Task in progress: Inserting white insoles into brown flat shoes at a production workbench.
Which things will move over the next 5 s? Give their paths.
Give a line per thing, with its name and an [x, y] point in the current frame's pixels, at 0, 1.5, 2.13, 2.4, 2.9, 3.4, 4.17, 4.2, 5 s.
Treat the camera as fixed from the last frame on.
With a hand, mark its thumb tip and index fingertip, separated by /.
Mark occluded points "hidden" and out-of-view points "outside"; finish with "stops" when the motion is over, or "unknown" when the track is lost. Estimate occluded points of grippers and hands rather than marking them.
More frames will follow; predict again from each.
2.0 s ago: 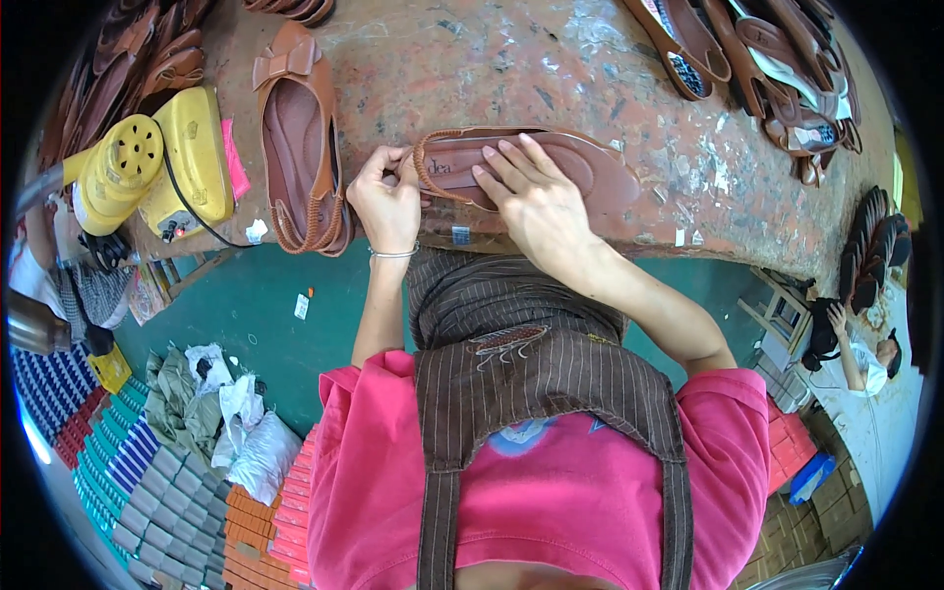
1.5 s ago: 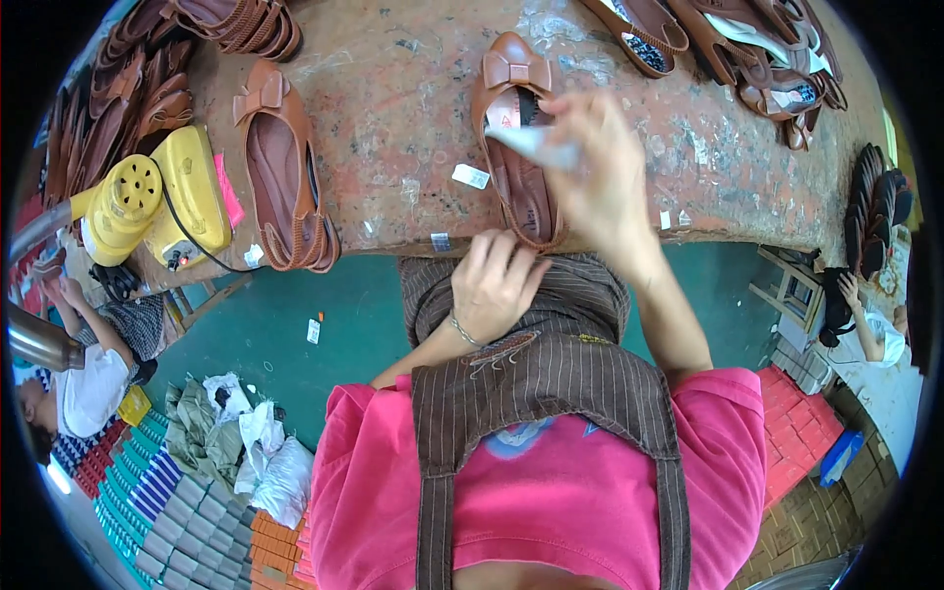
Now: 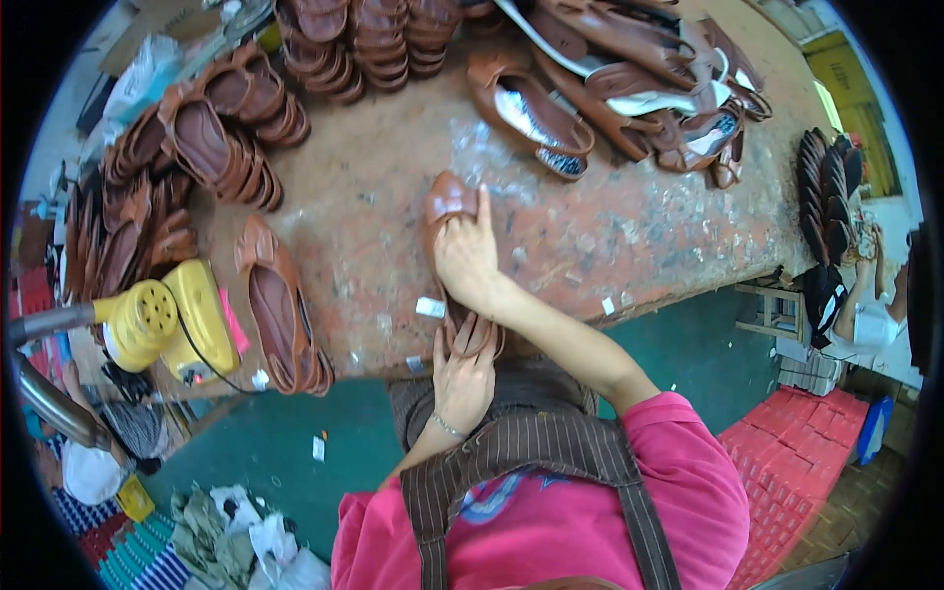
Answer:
brown bow flat shoe: [460, 258] [250, 304] stops
brown bow flat shoe: [528, 115] [528, 115] [456, 310] [427, 308] [420, 326] [433, 323] [457, 272] stops
brown insole with white underside: [460, 288] [252, 312] stops
brown insole with white underside: hidden [816, 220] [575, 260] [474, 318] [428, 328] [438, 323] [460, 289] [462, 298] [447, 278]
left hand: [492, 359]/[495, 333] [402, 192]/[382, 169] [402, 282]/[409, 265] [354, 318]/[351, 294] [385, 331]/[364, 310] [382, 317]/[371, 311] [497, 359]/[484, 348] [505, 362]/[492, 342] [502, 361]/[498, 328]
right hand: [446, 244]/[450, 231] [864, 234]/[865, 190] [580, 265]/[580, 214] [462, 341]/[444, 319] [415, 338]/[402, 321] [420, 348]/[395, 335] [487, 264]/[483, 245] [495, 293]/[485, 277] [472, 288]/[469, 241]

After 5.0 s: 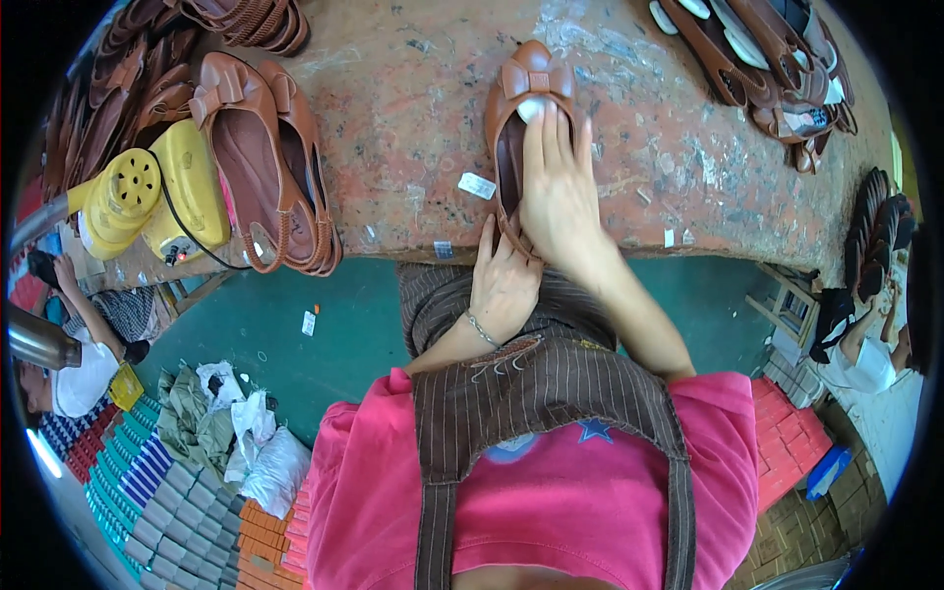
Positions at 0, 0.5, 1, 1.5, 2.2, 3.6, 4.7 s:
brown bow flat shoe: [243, 159] [243, 159] [243, 159] [243, 159] [270, 148] [201, 157] [201, 157]
brown bow flat shoe: [528, 147] [535, 142] [540, 153] [246, 133] [236, 168] [171, 171] [171, 171]
brown bow flat shoe: [774, 16] [774, 16] [774, 16] [774, 16] [774, 16] [501, 182] [490, 184]
brown bow flat shoe: [302, 165] [302, 165] [302, 165] [303, 149] [305, 131] [237, 162] [237, 162]
brown insole with white underside: [519, 155] [516, 177] [539, 169] [251, 149] [241, 181] [171, 181] [171, 181]
left hand: [541, 266]/[547, 227] [538, 256]/[545, 222] [488, 177]/[470, 164] [216, 173]/[195, 161] [342, 213]/[255, 224] [423, 220]/[391, 180] [404, 183]/[402, 184]
right hand: [533, 175]/[544, 120] [518, 126]/[523, 113] [689, 78]/[687, 70] outside outside [521, 213]/[504, 191] [500, 221]/[470, 193]

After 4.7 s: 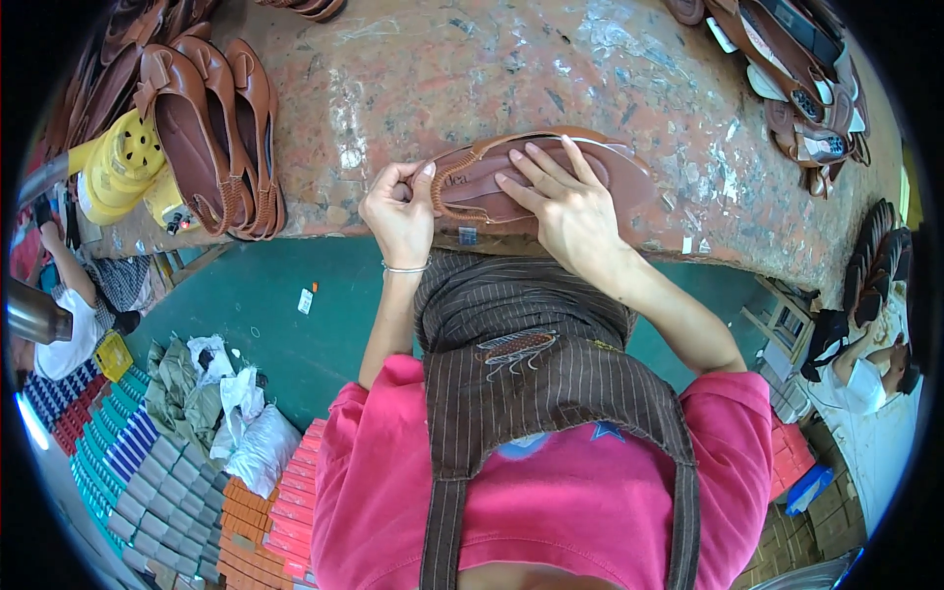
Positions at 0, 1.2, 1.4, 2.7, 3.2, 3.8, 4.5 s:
brown bow flat shoe: [524, 174] [572, 148] [565, 143] [321, 107] stops
brown bow flat shoe: hidden hidden hidden [542, 159] [517, 161] [506, 146] [428, 46]
brown insole with white underside: hidden hidden hidden [786, 46] [756, 55] [667, 135] hidden
left hand: [427, 165]/[425, 166] [562, 270]/[569, 233] [559, 268]/[567, 230] [352, 202]/[326, 196] [480, 141]/[508, 109] [502, 184]/[511, 95] outside
right hand: [524, 212]/[496, 181] [572, 158]/[591, 113] [562, 158]/[578, 113] [763, 79]/[769, 68] [754, 87]/[750, 77] [639, 144]/[672, 101] [753, 145]/[721, 127]

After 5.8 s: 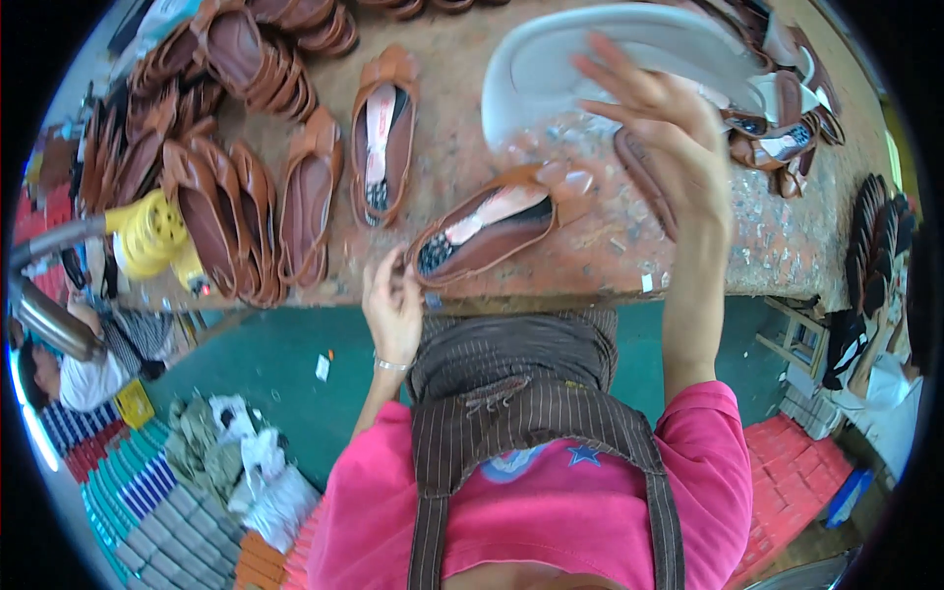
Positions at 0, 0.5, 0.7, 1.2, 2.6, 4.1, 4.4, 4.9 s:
brown bow flat shoe: [494, 224] [478, 240] [463, 241] [451, 246] [503, 217] [494, 199] [492, 211] [271, 143]
brown insole with white underside: [619, 74] [607, 184] [511, 243] [487, 249] [508, 208] [493, 223] [491, 228] [287, 166]
left hand: [408, 267]/[399, 245] [388, 265]/[383, 243] [407, 270]/[379, 248] [421, 272]/[389, 248] [495, 305]/[480, 308] [517, 314]/[521, 276] [447, 274]/[444, 285] [263, 187]/[252, 185]
right hand: [638, 106]/[614, 60] [606, 220]/[610, 161] [486, 269]/[461, 236] [453, 266]/[434, 256] [525, 146]/[551, 113] [484, 192]/[493, 177] [623, 198]/[613, 171] [769, 103]/[799, 95]

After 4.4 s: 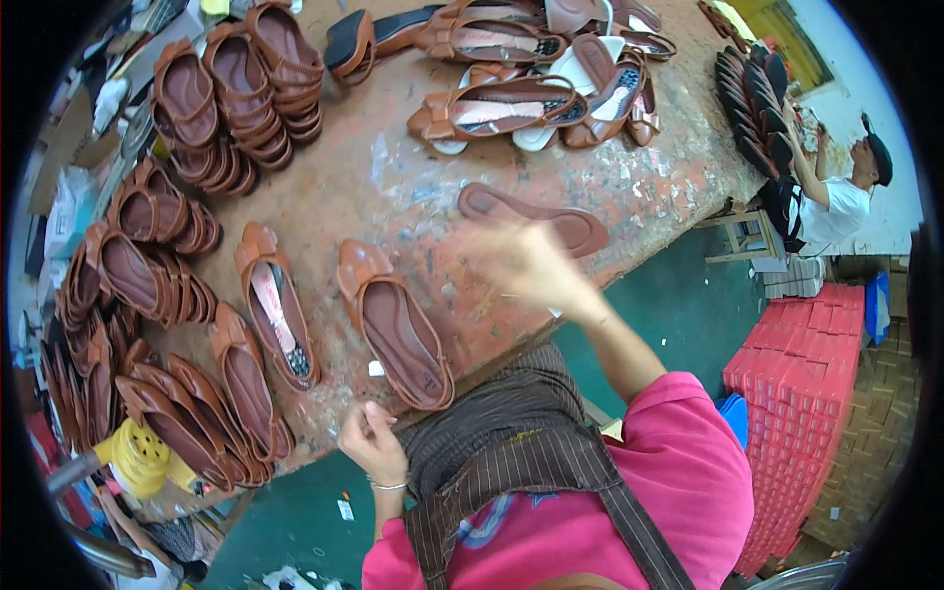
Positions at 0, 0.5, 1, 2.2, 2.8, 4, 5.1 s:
brown bow flat shoe: [395, 324] [197, 355] [233, 387] stops
brown insole with white underside: [401, 339] [217, 368] [236, 391] stops
brown insole with white underside: [578, 71] [582, 64] [625, 105] [468, 244] stops
brown insole with white underside: hidden hidden hidden hidden hidden [591, 8] [404, 169]
left hand: [386, 395]/[389, 404] [209, 391]/[200, 390] [225, 398]/[210, 373] [405, 277]/[376, 233] [309, 334]/[280, 312] [492, 15]/[483, 13] [439, 238]/[342, 180]
right hand: [488, 259]/[467, 241] [585, 74]/[608, 45] [671, 49]/[703, 31] [554, 93]/[559, 66] [609, 47]/[612, 17] [593, 10]/[604, 14] [458, 233]/[426, 156]

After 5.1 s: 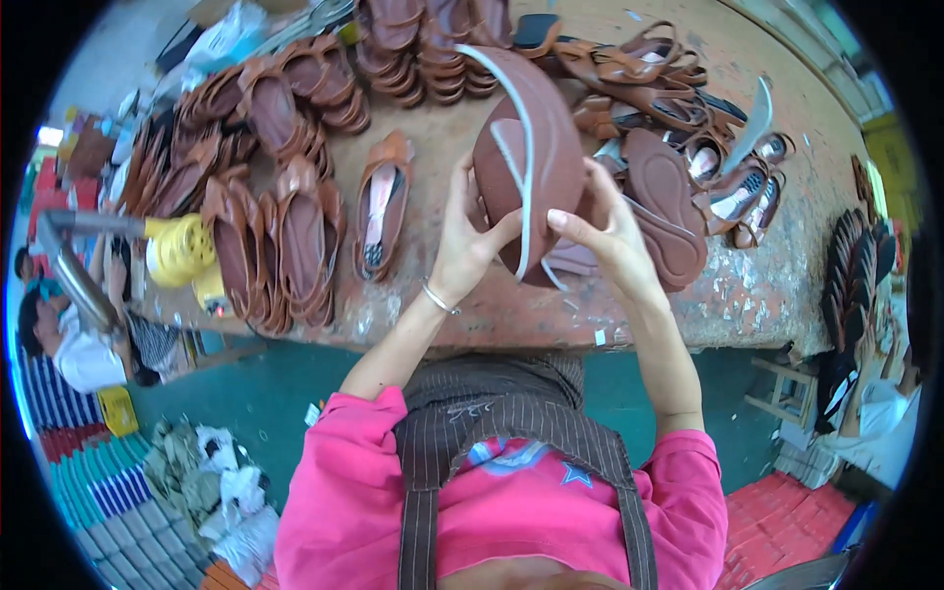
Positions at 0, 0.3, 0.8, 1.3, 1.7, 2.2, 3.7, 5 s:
brown bow flat shoe: [382, 206] [382, 206] [382, 206] [382, 206] [377, 197] [428, 288] [402, 307] [425, 272]
brown insole with white underside: [543, 155] [552, 172] [600, 151] [774, 188] [655, 296] [512, 260] [414, 305] [421, 278]
brown insole with white underside: [509, 177] [580, 180] [610, 177] [550, 159] [525, 166] stops
brown insole with white underside: [490, 170] [531, 243] [491, 135] [466, 188] stops
left hand: [542, 216]/[493, 138] [554, 201]/[506, 148] [553, 148]/[530, 112] [531, 139]/[525, 138] [391, 239]/[379, 231] [385, 338]/[381, 322] [372, 327]/[353, 321] [456, 357]/[444, 355]
right hand: [559, 218]/[563, 156] [539, 187]/[568, 137] [604, 153]/[601, 117] [789, 197]/[772, 163] [685, 273]/[650, 238] [527, 277]/[530, 220] [394, 325]/[380, 313] [423, 265]/[424, 241]

